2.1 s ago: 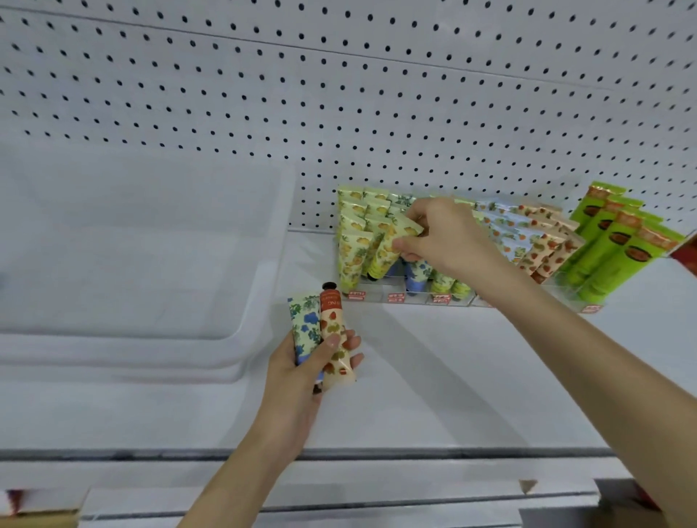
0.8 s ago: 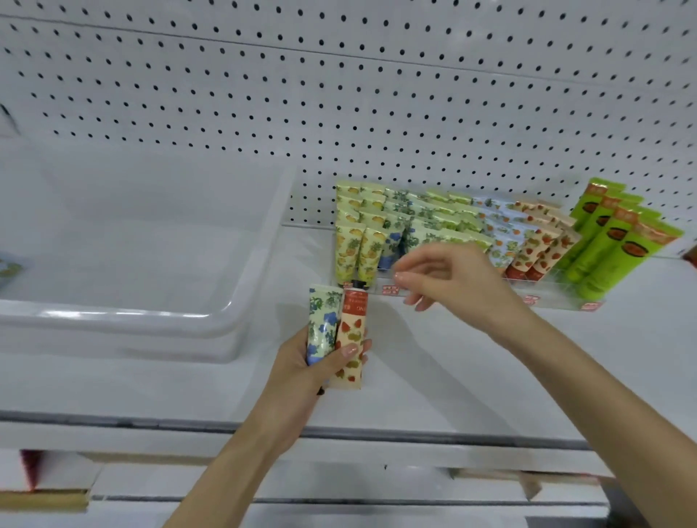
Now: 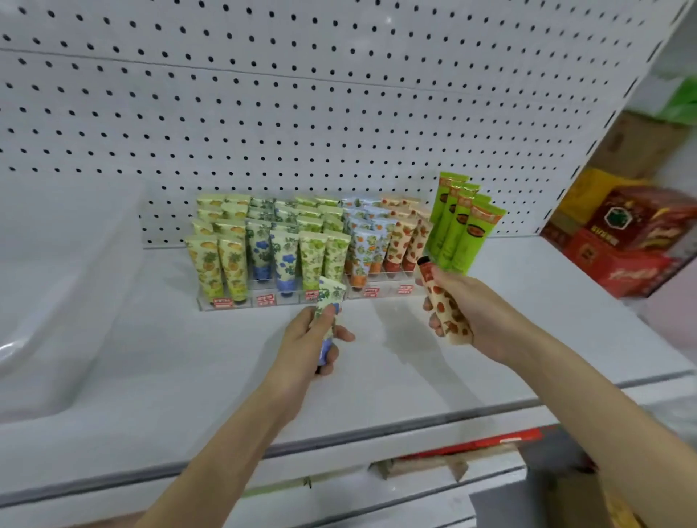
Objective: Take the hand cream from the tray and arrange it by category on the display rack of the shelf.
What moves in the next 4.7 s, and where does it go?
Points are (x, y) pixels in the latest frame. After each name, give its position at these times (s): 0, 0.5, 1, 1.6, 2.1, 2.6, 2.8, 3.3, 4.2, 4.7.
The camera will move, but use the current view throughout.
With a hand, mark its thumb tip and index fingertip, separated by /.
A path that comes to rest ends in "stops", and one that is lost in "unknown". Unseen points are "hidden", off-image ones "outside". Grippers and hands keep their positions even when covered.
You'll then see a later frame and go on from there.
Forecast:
blueberry-print hand cream tube: (327, 314) (326, 303) (331, 299) (332, 297) (337, 298) (345, 299) (347, 309) (247, 282) (232, 261) (231, 263)
cream and red strawberry hand cream tube: (444, 304) (440, 263) (421, 245) (405, 256) (402, 256) (403, 249) stops
left hand: (331, 304)/(340, 313) (337, 310)/(338, 306) (342, 314)/(344, 298) (343, 313)/(338, 295) (342, 313)/(337, 294) (347, 317)/(345, 298) (352, 328)/(350, 309) (266, 310)/(243, 284) (214, 311)/(198, 286) (211, 311)/(198, 283)
right hand: (426, 270)/(417, 287) (435, 267)/(443, 256) (418, 243)/(424, 238) (401, 255)/(412, 251) (399, 255)/(408, 251) (417, 250)/(418, 246) (359, 291)/(364, 292) (265, 277)/(288, 268) (254, 255)/(283, 251) (255, 250)/(266, 242)

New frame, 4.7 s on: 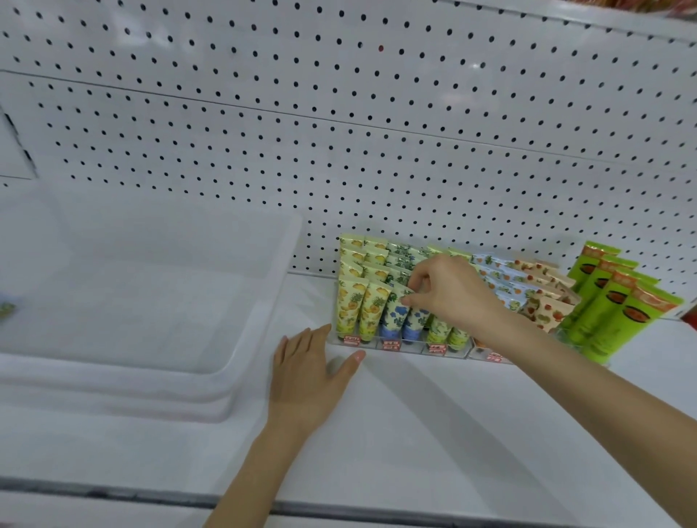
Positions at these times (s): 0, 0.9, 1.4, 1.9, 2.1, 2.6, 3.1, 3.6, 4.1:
light blue and orange hand cream tube: (5, 310) (5, 310) (5, 310) (5, 310) outside outside outside (121, 282) (130, 294)
cream and red strawberry hand cream tube: hidden hidden hidden hidden hidden hidden (62, 352) (62, 352) (84, 345)
left hand: (358, 353)/(331, 316) (299, 367)/(271, 282) outside outside outside outside outside (114, 273)/(121, 280) (118, 289)/(125, 295)
right hand: (399, 297)/(410, 291) (317, 288)/(305, 247) (56, 285)/(76, 263) outside/(4, 294) outside outside outside (140, 340)/(163, 366) (131, 387)/(153, 401)

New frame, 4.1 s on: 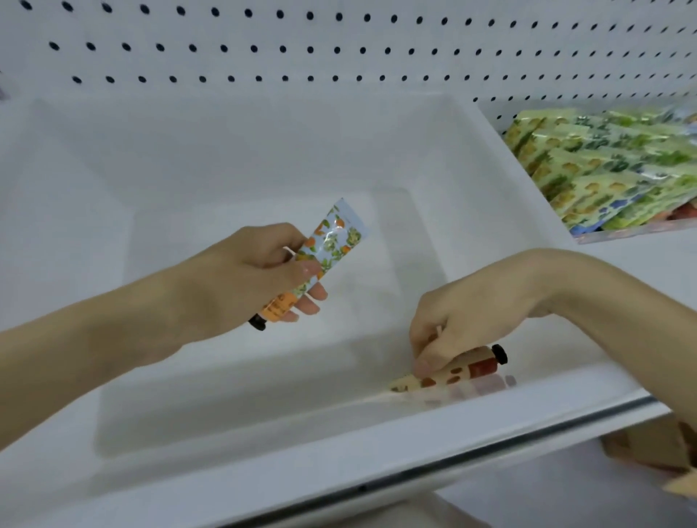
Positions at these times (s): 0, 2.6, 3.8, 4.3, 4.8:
light blue and orange hand cream tube: (313, 261) outside (666, 250) (681, 251) outside
cream and red strawberry hand cream tube: (449, 372) outside outside outside outside
left hand: (314, 263)/(323, 267) outside (690, 257)/outside outside outside
right hand: (406, 372)/(443, 381) outside outside outside outside

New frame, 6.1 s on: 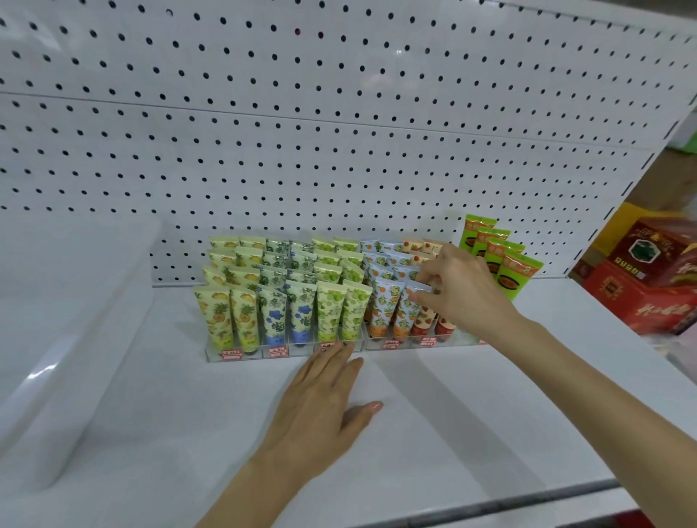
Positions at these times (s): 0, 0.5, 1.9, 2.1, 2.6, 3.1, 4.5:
left hand: (373, 397)/(353, 376) (370, 400)/(353, 372) (214, 369)/(200, 318) stops
right hand: (406, 292)/(417, 279) (408, 291)/(408, 268) (235, 265)/(248, 268) (236, 264)/(251, 270) (226, 251)/(241, 255) (201, 268)/(213, 270) (268, 244)/(279, 246)

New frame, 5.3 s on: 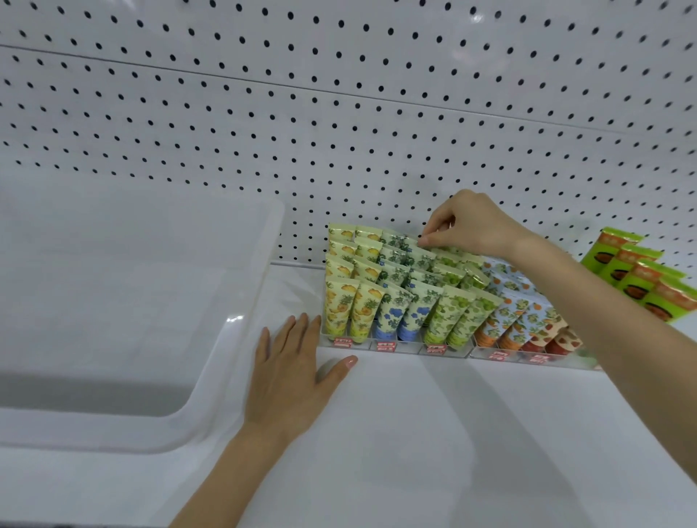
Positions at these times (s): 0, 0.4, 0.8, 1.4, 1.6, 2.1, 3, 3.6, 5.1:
right hand: (416, 240)/(423, 243) (412, 249)/(419, 252) (411, 249)/(422, 253) (414, 281)/(420, 279) (416, 287)/(421, 283) (399, 293)/(409, 296) (333, 279)/(348, 283) (364, 273)/(371, 274) (399, 261)/(408, 265)

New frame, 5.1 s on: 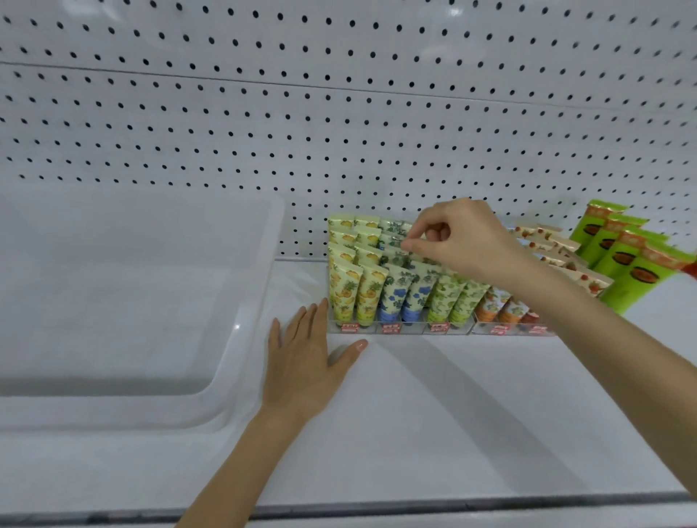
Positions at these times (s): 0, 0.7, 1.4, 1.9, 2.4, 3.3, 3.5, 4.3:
left hand: (360, 342)/(322, 294) (367, 342)/(320, 293) (368, 343)/(320, 292) (368, 341)/(320, 293) (369, 340)/(320, 292) (502, 397)/(472, 328) (508, 395)/(471, 348) (524, 386)/(498, 326)
right hand: (399, 243)/(407, 246) (476, 243)/(479, 244) (471, 249)/(481, 254) (474, 237)/(480, 239) (499, 244)/(507, 245) (547, 248)/(551, 245) (550, 252)/(552, 250) (517, 239)/(521, 243)

